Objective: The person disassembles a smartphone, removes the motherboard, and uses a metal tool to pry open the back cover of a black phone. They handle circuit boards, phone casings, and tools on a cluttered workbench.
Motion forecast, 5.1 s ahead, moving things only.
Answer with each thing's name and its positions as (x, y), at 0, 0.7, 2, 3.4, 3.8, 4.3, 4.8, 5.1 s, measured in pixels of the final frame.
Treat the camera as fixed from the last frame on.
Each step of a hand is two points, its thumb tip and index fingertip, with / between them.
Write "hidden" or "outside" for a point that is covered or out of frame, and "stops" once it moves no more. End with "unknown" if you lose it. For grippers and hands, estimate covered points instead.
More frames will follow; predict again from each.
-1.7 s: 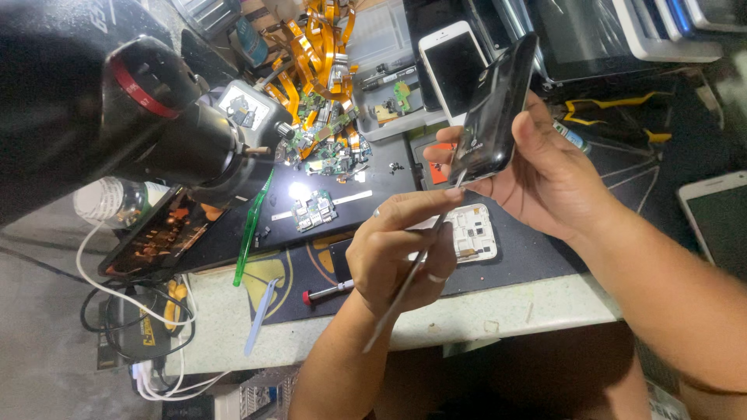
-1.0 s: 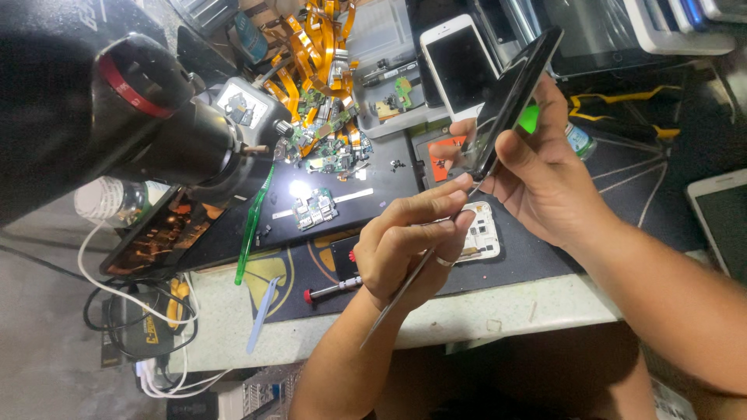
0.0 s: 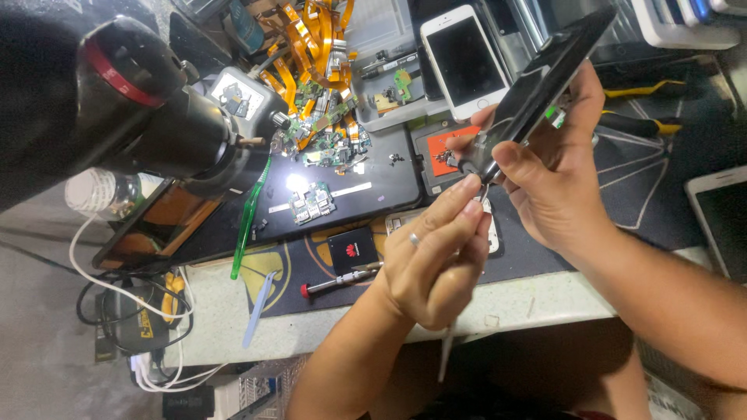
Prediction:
black smartphone: (537, 96) (555, 104) (529, 109) (515, 114) (511, 102) (507, 110) (487, 145) (495, 132)
thin metal pry tool: (461, 286) (472, 284) (384, 238) (422, 291) (389, 250) (389, 262) (371, 220) (379, 239)
left hand: (487, 209)/(456, 251) (489, 210)/(473, 240) (462, 218)/(430, 222) (483, 209)/(459, 233) (481, 212)/(446, 220) (459, 222)/(442, 223) (427, 180)/(415, 173) (445, 191)/(434, 185)
right hand: (499, 154)/(563, 58) (506, 155)/(576, 92) (490, 169)/(538, 95) (534, 151)/(503, 109) (518, 156)/(511, 94) (527, 138)/(467, 93) (513, 103)/(475, 87) (515, 97)/(463, 91)

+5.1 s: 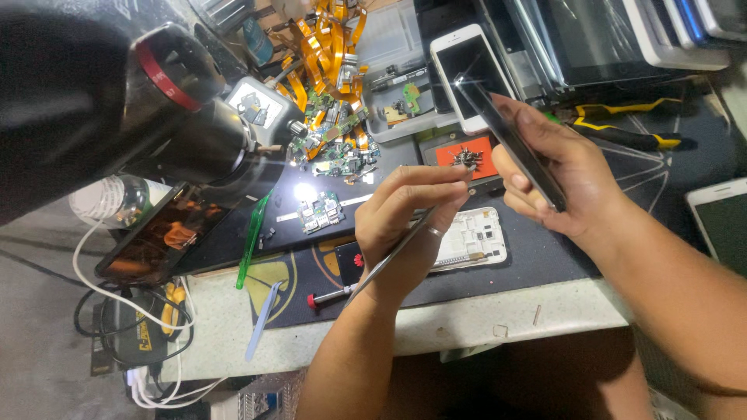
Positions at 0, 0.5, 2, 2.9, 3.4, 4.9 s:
black smartphone: (511, 142) (504, 151) (512, 165) (479, 165) stops
thin metal pry tool: (403, 243) (431, 260) (449, 267) (409, 286) (428, 283) (512, 292)
left hand: (466, 197)/(458, 190) (468, 200)/(470, 187) (473, 206)/(468, 188) (466, 228)/(454, 226) (484, 226)/(474, 225) (507, 238)/(503, 254)
right hand: (532, 109)/(481, 103) (523, 110)/(479, 104) (481, 211)/(519, 113) (460, 207)/(480, 134) (460, 201)/(482, 135) (465, 191)/(505, 146)

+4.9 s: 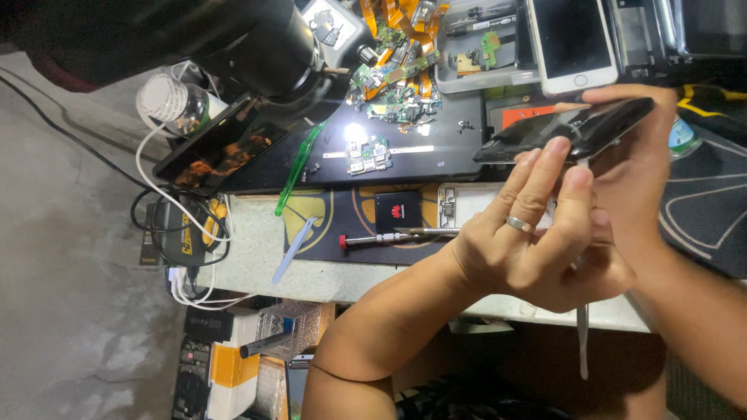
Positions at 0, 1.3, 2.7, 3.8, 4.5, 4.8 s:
black smartphone: (570, 132) (578, 140) (583, 141) (653, 271) (627, 296) (621, 298)
thin metal pry tool: (581, 271) (550, 300) (461, 244) (549, 385) (483, 336) (528, 418)
left hand: (593, 211)/(581, 228) (577, 218)/(544, 248) (554, 180)/(540, 186) (615, 334)/(604, 336) (569, 332)/(541, 325) (582, 342)/(553, 358)
right hand: (541, 156)/(603, 111) (533, 176)/(609, 110) (561, 175)/(582, 119) (632, 301)/(676, 241) (572, 305)/(656, 269) (561, 309)/(653, 275)

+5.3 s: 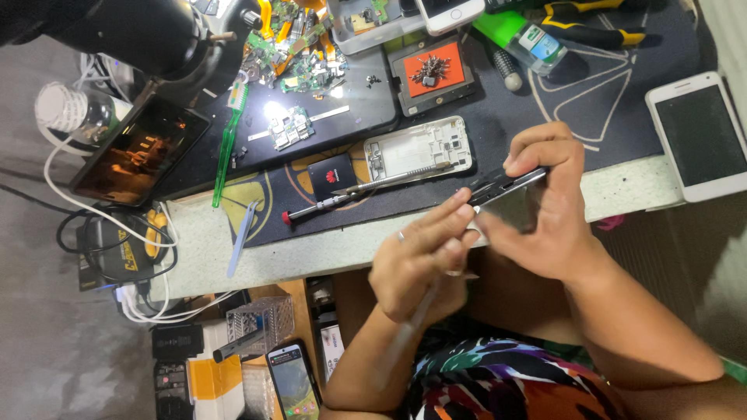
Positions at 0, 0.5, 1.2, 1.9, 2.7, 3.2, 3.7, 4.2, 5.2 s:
black smartphone: (508, 196) (496, 202) (484, 201) (488, 190) (479, 197) (490, 192) (500, 189) (502, 163) (502, 167)
thin metal pry tool: (425, 303) (385, 263) (406, 284) (466, 310) (390, 273) (419, 301) (370, 192) (394, 190) (443, 283)
left hand: (476, 235)/(457, 238) (460, 234)/(434, 231) (461, 232)/(449, 242) (473, 223)/(458, 254) (442, 222)/(425, 232) (465, 207)/(448, 229) (465, 202)/(432, 206) (443, 178)/(440, 179) (479, 201)/(466, 213)
right hand: (475, 215)/(520, 165) (493, 217)/(509, 182) (482, 219)/(496, 187) (480, 200)/(502, 175) (471, 208)/(485, 182) (480, 202)/(502, 178) (466, 204)/(527, 161) (443, 189)/(516, 132) (457, 174)/(526, 132)

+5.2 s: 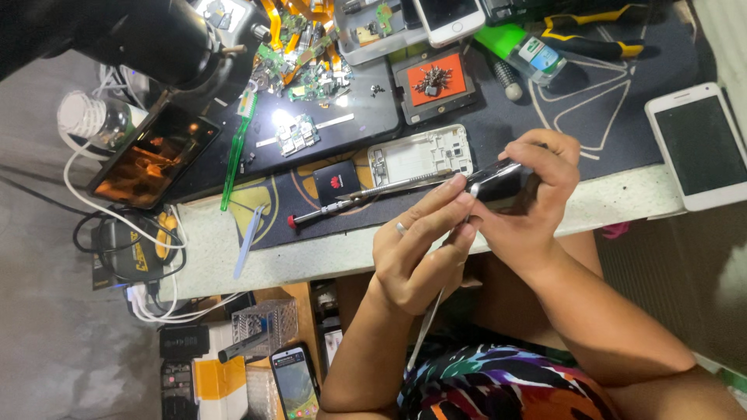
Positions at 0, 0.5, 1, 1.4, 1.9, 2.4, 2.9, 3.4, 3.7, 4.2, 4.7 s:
black smartphone: (498, 182) (502, 189) (506, 199) (511, 188) (510, 198) (504, 191) (499, 193) (509, 197) (507, 199) stops
thin metal pry tool: (439, 294) (428, 296) (466, 283) (436, 281) (400, 269) (474, 291) (467, 291) (434, 292) (415, 272) (405, 249) (394, 214)
left hand: (475, 215)/(462, 227) (464, 222)/(457, 228) (472, 207)/(456, 230) (482, 218)/(462, 229) (466, 221)/(447, 235) (473, 216)/(457, 255) (478, 211)/(459, 240) (476, 214)/(463, 229) (478, 214)/(460, 221) (468, 219)/(455, 220) (473, 210)/(450, 213)
right hand: (456, 188)/(522, 149) (455, 195)/(521, 156) (455, 204)/(521, 170) (456, 196)/(531, 156) (461, 217)/(528, 170) (464, 210)/(524, 165) (466, 198)/(522, 163) (459, 216)/(529, 167) (456, 210)/(525, 169) (460, 209)/(525, 176) (462, 197)/(519, 173)

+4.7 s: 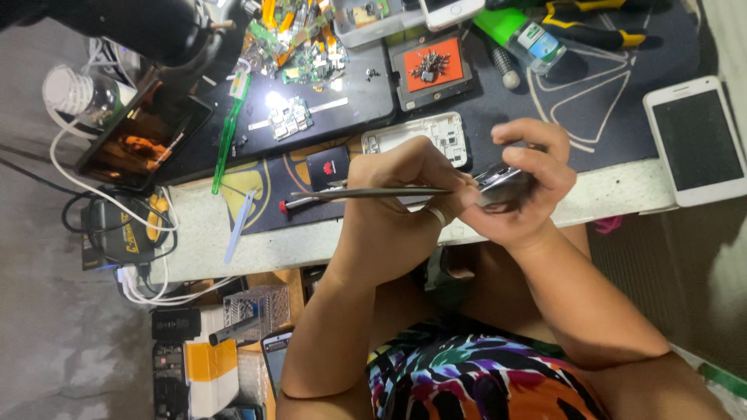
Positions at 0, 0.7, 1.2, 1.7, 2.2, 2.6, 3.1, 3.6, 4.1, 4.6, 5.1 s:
black smartphone: (502, 187) (534, 150) (534, 146) (530, 154) (536, 160) (539, 164) (548, 163) (529, 165) stops
thin metal pry tool: (385, 192) (421, 151) (464, 274) (501, 279) (509, 280) (447, 248) (443, 181) (483, 294) (449, 287) (456, 279) (422, 251)
left hand: (466, 191)/(442, 192) (508, 162)/(477, 164) (502, 200)/(499, 194) (527, 194)/(500, 213) (531, 222)/(503, 229) (511, 197)/(508, 199) (518, 178)/(496, 182) (503, 206)/(479, 240) (487, 201)/(468, 228) (490, 214)/(478, 221) (484, 206)/(460, 220)
right hand: (457, 179)/(516, 153) (475, 172)/(526, 160) (489, 168)/(531, 148) (510, 190)/(550, 161) (512, 195)/(564, 171) (489, 207)/(563, 176) (490, 176)/(539, 160) (484, 188)/(527, 160) (496, 218)/(534, 168) (480, 196)/(530, 169) (480, 203)/(530, 171)

